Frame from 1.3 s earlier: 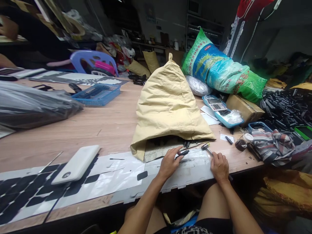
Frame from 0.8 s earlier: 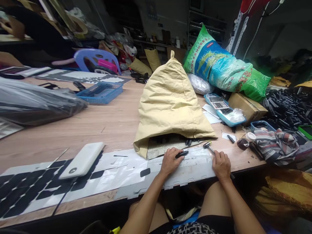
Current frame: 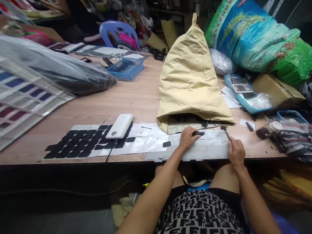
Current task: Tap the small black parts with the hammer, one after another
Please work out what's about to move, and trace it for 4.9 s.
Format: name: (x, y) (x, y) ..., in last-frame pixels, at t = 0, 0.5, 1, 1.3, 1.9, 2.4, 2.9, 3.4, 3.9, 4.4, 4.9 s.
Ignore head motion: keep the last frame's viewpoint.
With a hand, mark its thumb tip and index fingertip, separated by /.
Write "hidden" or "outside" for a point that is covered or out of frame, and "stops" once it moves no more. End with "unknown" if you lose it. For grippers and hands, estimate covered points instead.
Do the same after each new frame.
small metal hammer: (229, 137) (207, 141) (212, 140) (228, 135) (231, 136) (231, 136) (231, 137) (231, 136) (207, 143) (206, 142) (212, 142)
small black part: (198, 133) (198, 132) (199, 132) (199, 133) (200, 168) hidden hidden hidden hidden hidden hidden
small black part: hidden hidden hidden hidden hidden hidden (202, 123) (200, 135) stops
left hand: (199, 134)/(199, 132) (199, 134)/(200, 132) (199, 134)/(200, 131) (199, 134)/(200, 132) (199, 170)/(200, 165) (204, 141)/(204, 141) (202, 125)/(201, 125) (199, 137)/(199, 133) stops
right hand: (230, 141)/(229, 136) (209, 144)/(205, 138) (214, 143)/(211, 137) (231, 139)/(229, 134) (233, 139)/(232, 135) (232, 139)/(232, 135) (233, 140)/(232, 135) (233, 139)/(232, 136) (210, 146)/(206, 139) (209, 146)/(204, 139) (214, 145)/(210, 139)

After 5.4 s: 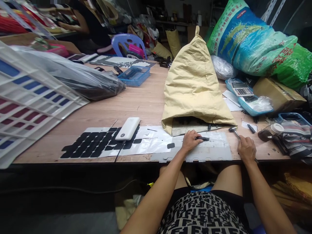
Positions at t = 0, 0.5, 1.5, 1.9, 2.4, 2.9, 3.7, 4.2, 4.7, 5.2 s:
small metal hammer: (239, 138) (239, 138) (238, 138) (238, 137) (219, 140) (212, 143) (222, 140) (237, 136) stops
small black part: (203, 138) (200, 170) hidden hidden hidden hidden hidden hidden hidden hidden
small black part: hidden hidden (207, 127) (204, 138) (204, 137) (205, 136) (205, 137) (205, 138) hidden hidden
left hand: (202, 140)/(202, 137) (199, 173)/(201, 168) (208, 128)/(207, 128) (204, 141)/(203, 137) (204, 139)/(203, 137) (205, 138)/(204, 136) (204, 138)/(204, 135) (204, 140)/(203, 138) (201, 174)/(202, 171) (192, 122)/(189, 121)
right hand: (241, 140)/(240, 136) (241, 141)/(240, 136) (241, 141)/(240, 136) (240, 141)/(240, 136) (222, 144)/(219, 139) (214, 146)/(210, 141) (223, 143)/(221, 138) (238, 139)/(238, 135) stops

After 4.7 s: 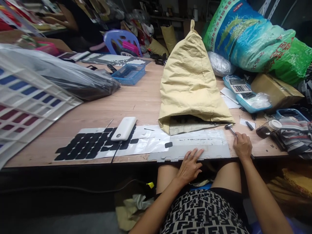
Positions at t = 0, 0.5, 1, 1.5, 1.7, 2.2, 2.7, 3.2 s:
small metal hammer: (235, 135) (235, 134) (235, 135) (235, 134) (231, 135) (209, 141) (218, 139) (237, 135)
small black part: hidden hidden (191, 129) (202, 133) (201, 133) (201, 133) (202, 134) (201, 136)
left hand: (200, 172)/(201, 169) (190, 121)/(187, 120) (191, 131)/(190, 129) (202, 136)/(201, 133) (202, 135)/(202, 132) (202, 135)/(202, 133) (202, 135)/(202, 133) (201, 138)/(201, 136)
right hand: (237, 137)/(236, 133) (237, 137)/(236, 133) (237, 137)/(236, 133) (236, 137)/(236, 134) (232, 138)/(231, 134) (212, 143)/(207, 138) (220, 141)/(217, 136) (240, 138)/(238, 133)

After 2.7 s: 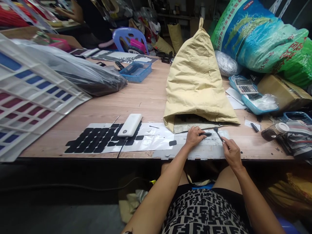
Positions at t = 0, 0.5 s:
small metal hammer: (222, 140) (242, 137)
right hand: (224, 143)/(221, 137) (244, 140)/(242, 135)

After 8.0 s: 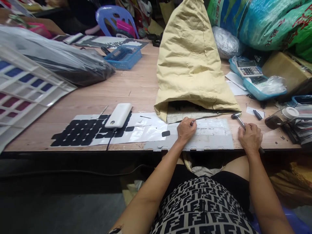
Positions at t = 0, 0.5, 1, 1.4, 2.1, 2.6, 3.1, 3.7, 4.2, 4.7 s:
small metal hammer: (244, 127) (243, 127) (244, 126) (244, 127) (245, 127) (223, 143) (209, 143) (221, 138) (239, 125) (239, 125)
small black part: (192, 123) (193, 124) (194, 125) (194, 112) (204, 129) (205, 132) (204, 132) (205, 132) (209, 146) hidden
left hand: (194, 122)/(196, 121) (194, 123)/(197, 123) (195, 124)/(198, 124) (195, 113)/(196, 112) (202, 130)/(202, 128) (205, 135)/(204, 131) (204, 134)/(204, 132) (204, 135)/(203, 132) (208, 149)/(208, 146) (206, 167)/(207, 161)
right hand: (241, 128)/(244, 125) (242, 129)/(244, 125) (243, 128)/(246, 125) (243, 129)/(245, 125) (245, 129)/(246, 128) (224, 149)/(224, 140) (211, 150)/(207, 137) (221, 143)/(221, 132) (240, 128)/(240, 125) (239, 128)/(240, 124)

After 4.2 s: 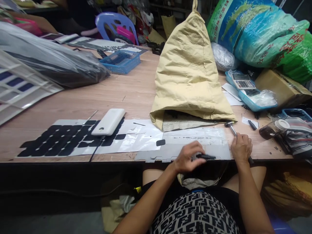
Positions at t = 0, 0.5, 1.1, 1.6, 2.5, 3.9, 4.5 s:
small metal hammer: (235, 135) (235, 135) (235, 134) (235, 134) (235, 137) (242, 140) (241, 139)
left hand: (205, 160)/(205, 157) (202, 179)/(203, 172) (214, 105)/(213, 101) (223, 116)/(222, 117) (203, 143)/(203, 140) (204, 149)/(204, 145) (206, 169)/(209, 158)
right hand: (236, 138)/(236, 134) (235, 138)/(236, 134) (236, 139)/(236, 134) (236, 139)/(236, 134) (236, 141)/(236, 140) (243, 142)/(243, 137) (242, 143)/(243, 137)

